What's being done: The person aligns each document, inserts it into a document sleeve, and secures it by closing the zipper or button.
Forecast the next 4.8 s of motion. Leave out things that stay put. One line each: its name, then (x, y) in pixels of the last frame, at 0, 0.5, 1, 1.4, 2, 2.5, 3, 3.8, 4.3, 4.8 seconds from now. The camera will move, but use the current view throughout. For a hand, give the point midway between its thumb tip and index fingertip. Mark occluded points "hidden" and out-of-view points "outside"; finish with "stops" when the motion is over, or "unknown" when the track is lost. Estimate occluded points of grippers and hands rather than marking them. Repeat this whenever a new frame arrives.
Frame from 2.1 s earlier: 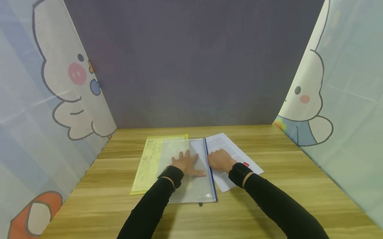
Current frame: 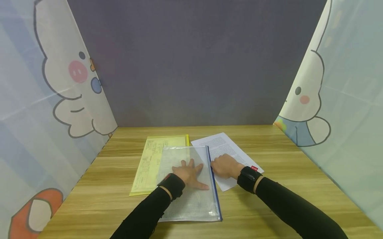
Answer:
right hand: (215, 171) (215, 168) (215, 166) (215, 164) (214, 162) (214, 161) (214, 158) (213, 155) (213, 153) (213, 151)

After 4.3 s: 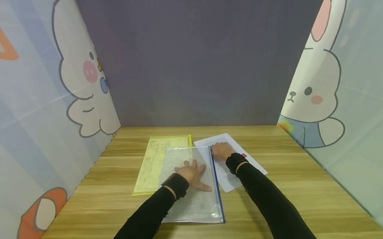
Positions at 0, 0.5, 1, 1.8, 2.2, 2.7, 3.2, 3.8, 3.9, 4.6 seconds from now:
clear document sleeve with blue zipper: (190, 181) (190, 181) (190, 181) (189, 181) (189, 181) (188, 181) (188, 181) (185, 176) (183, 173) (174, 165)
white printed document: (227, 161) (227, 161) (227, 161) (227, 161) (227, 161) (227, 161) (230, 161) (247, 163) (251, 163) (252, 163)
right hand: (215, 154) (215, 152) (216, 152) (216, 144) (236, 150) (241, 156) (243, 157) (265, 160) (268, 162) (270, 165)

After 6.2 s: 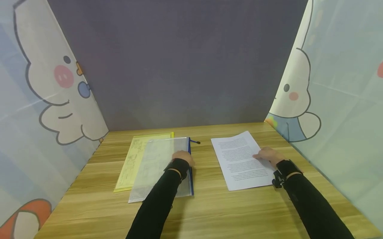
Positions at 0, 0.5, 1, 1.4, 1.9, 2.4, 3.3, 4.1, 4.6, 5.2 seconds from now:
white printed document: (241, 160) (241, 155) (230, 139) (220, 135) (213, 146) (210, 156) (209, 160) (205, 161) (202, 162) (201, 161)
right hand: (261, 159) (256, 152) (248, 135) (238, 137) (229, 145) (225, 153) (223, 157) (218, 158) (216, 158) (214, 158)

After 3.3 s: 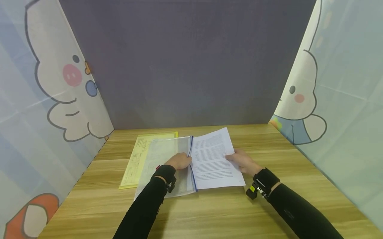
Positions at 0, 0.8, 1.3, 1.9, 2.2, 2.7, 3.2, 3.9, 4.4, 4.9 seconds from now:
white printed document: (212, 160) (208, 161) (206, 162) (204, 161) (203, 162) (201, 162) (199, 162) (195, 164) stops
right hand: (226, 157) (222, 158) (220, 159) (218, 158) (216, 159) (214, 160) (212, 161) (207, 161) (205, 162) (210, 164)

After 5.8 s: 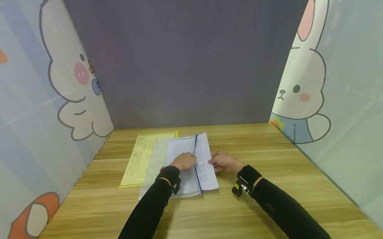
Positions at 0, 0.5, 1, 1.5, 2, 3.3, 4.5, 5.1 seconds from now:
clear document sleeve with blue zipper: (173, 166) (173, 166) (173, 166) (173, 166) (174, 166) (175, 166) (186, 172) (186, 172)
white printed document: (190, 163) (187, 163) (185, 163) (182, 164) (178, 164) (176, 165) (186, 172) (186, 172)
left hand: (192, 160) (192, 160) (192, 161) (192, 160) (192, 160) (194, 161) (191, 168) (192, 169)
right hand: (208, 165) (205, 165) (201, 166) (199, 167) (196, 168) (195, 169) (209, 178) (217, 166)

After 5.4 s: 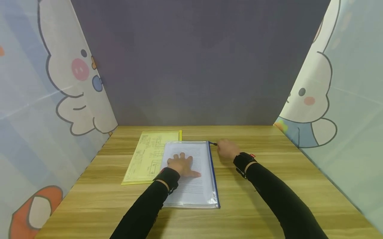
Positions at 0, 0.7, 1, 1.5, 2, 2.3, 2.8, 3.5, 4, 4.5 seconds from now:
right hand: (220, 151) (213, 147) (213, 145) (212, 146) (209, 147) (209, 148) (209, 148) (210, 152) (210, 155) (211, 155)

